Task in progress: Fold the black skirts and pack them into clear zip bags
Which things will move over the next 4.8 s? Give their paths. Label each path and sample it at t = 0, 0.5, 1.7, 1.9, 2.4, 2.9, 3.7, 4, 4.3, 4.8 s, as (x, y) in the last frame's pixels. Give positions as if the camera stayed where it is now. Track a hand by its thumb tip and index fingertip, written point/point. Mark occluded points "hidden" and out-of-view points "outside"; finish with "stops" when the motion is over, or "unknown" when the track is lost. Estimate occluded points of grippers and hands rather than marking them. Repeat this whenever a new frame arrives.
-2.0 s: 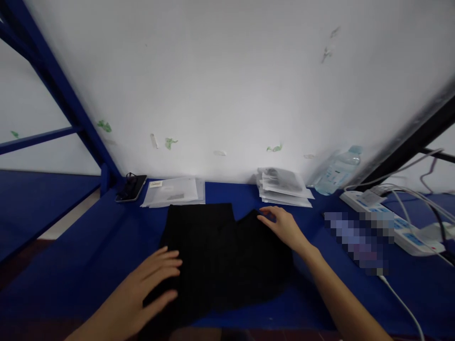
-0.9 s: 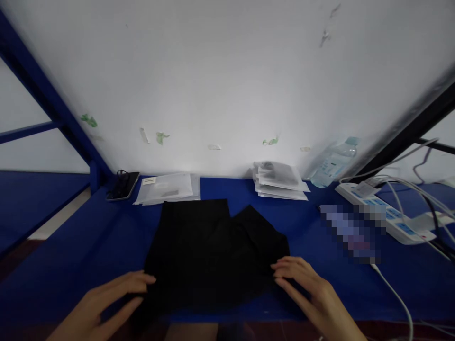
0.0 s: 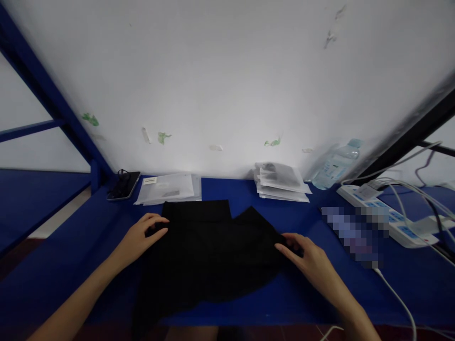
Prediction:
black skirt: (219, 242) (220, 244) (198, 248) (203, 249) (221, 244) (203, 251) (211, 249) (222, 249) (226, 253) (205, 247)
clear zip bag with label: (167, 188) (167, 188) (167, 188) (167, 188) (167, 188) (167, 188) (168, 187) (183, 206) (186, 226) (187, 222)
left hand: (166, 227)/(168, 223) (166, 230)/(166, 226) (165, 230)/(169, 233) (165, 231)/(170, 230) (192, 238)/(191, 244) (186, 241)/(191, 240) (162, 196)/(162, 193) (168, 219)/(171, 224) (191, 246)/(190, 251) (187, 250)/(193, 249)
right hand: (279, 241)/(282, 237) (277, 242)/(283, 242) (221, 233)/(223, 234) (234, 236)/(244, 236) (248, 228)/(256, 224) (184, 275)/(190, 257) (210, 256)/(220, 247) (227, 251)/(233, 239) (225, 246)/(231, 237) (209, 244)/(209, 241)

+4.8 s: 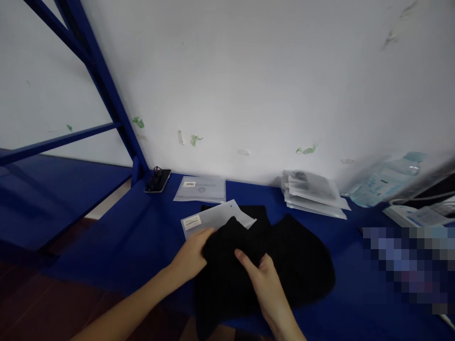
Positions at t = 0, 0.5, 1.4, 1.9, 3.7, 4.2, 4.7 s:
black skirt: (233, 248) (231, 251) (215, 237) (215, 234) (322, 184) hidden hidden
clear zip bag with label: (215, 221) (218, 221) (214, 231) (214, 232) (325, 183) (320, 183) (314, 183)
left hand: (214, 247)/(220, 248) (212, 238)/(218, 243) (208, 266)/(213, 259) (202, 263)/(202, 279) (202, 282)/(214, 253) (176, 274)/(191, 253) (176, 235)/(180, 226)
right hand: (239, 246)/(236, 242) (236, 247)/(235, 250) (234, 235)/(228, 232) (200, 264)/(199, 273) (333, 177)/(341, 173) unknown

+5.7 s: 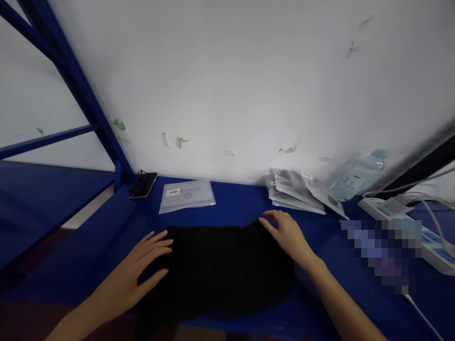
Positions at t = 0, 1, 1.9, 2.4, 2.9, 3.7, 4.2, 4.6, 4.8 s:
black skirt: (222, 270) (223, 272) (216, 246) (223, 240) (238, 241) (210, 243) (216, 246) (233, 243) (223, 242)
left hand: (164, 271)/(174, 251) (145, 316)/(177, 281) (156, 245)/(148, 257) (164, 250)/(173, 235) (183, 262)/(192, 244) (187, 263)/(196, 245) (181, 274)/(189, 252) (217, 288)/(223, 260) (216, 289)/(223, 261)
right hand: (260, 220)/(260, 219) (269, 228)/(266, 225) (276, 250)/(277, 256) (281, 237)/(286, 237) (295, 239)/(300, 243) (232, 235)/(230, 233) (246, 240)/(254, 243) (253, 236)/(260, 229) (212, 260)/(218, 242)

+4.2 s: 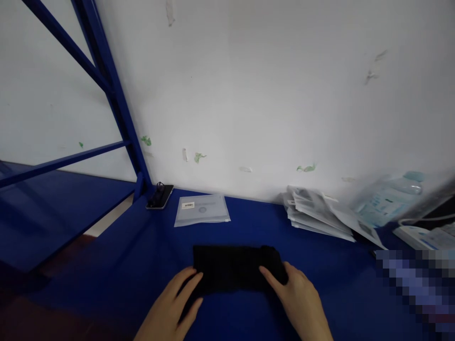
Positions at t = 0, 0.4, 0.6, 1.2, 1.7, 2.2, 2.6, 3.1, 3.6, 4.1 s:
black skirt: (238, 268) (258, 267) (248, 265) (247, 270) (242, 269) (265, 266) (245, 271) (251, 271) (239, 272) (233, 255)
clear zip bag with label: (202, 209) (202, 209) (202, 209) (204, 209) (204, 208) (221, 239) (225, 239) (224, 237) (214, 251) (225, 252)
left hand: (195, 296)/(204, 272) (234, 319)/(241, 285) (233, 319)/(240, 286) (195, 224)/(198, 221) (198, 218)/(199, 221) (229, 265)/(232, 267) (230, 257)/(230, 263) (231, 258)/(231, 266) (232, 265)/(228, 275) (237, 273)/(234, 285)
right hand: (266, 264)/(275, 268) (277, 260)/(283, 253) (230, 283)/(236, 263) (258, 274)/(268, 267) (247, 270)/(255, 274) (275, 257)/(265, 253) (245, 262)/(245, 255) (255, 252)/(253, 253) (241, 254)/(238, 256) (240, 247)/(234, 252)

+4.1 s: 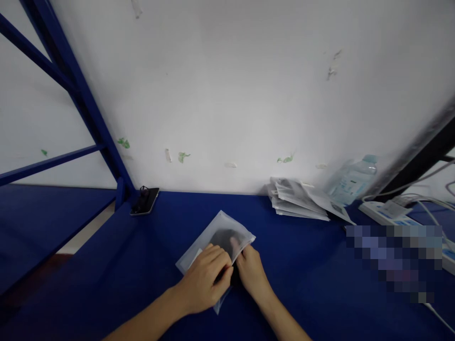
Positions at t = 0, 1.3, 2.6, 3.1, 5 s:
black skirt: (224, 250) (222, 276) (248, 249) (232, 241) hidden
clear zip bag with label: (216, 248) (225, 278) (249, 247) (234, 246) (297, 193)
left hand: (229, 266)/(227, 278) (254, 231)/(254, 238) (231, 281)/(232, 291) (219, 274)/(234, 256) (208, 259)/(219, 247)
right hand: (230, 241)/(225, 246) (228, 286)/(235, 295) (260, 251)/(261, 269) (258, 226)/(260, 216) (291, 187)/(288, 181)

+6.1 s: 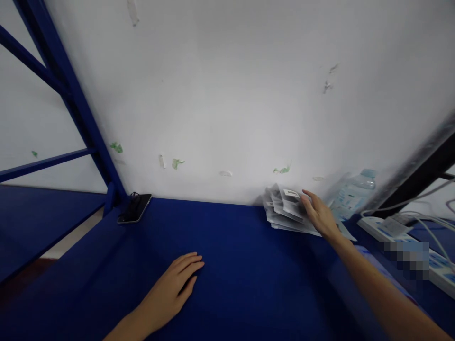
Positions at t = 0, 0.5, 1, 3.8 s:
left hand: (194, 276)/(207, 264) (193, 276)/(207, 264) (194, 276)/(207, 264) (177, 263)/(164, 277)
right hand: (302, 198)/(300, 191) (303, 196)/(299, 196) (302, 201)/(301, 191) (257, 271)/(263, 287)

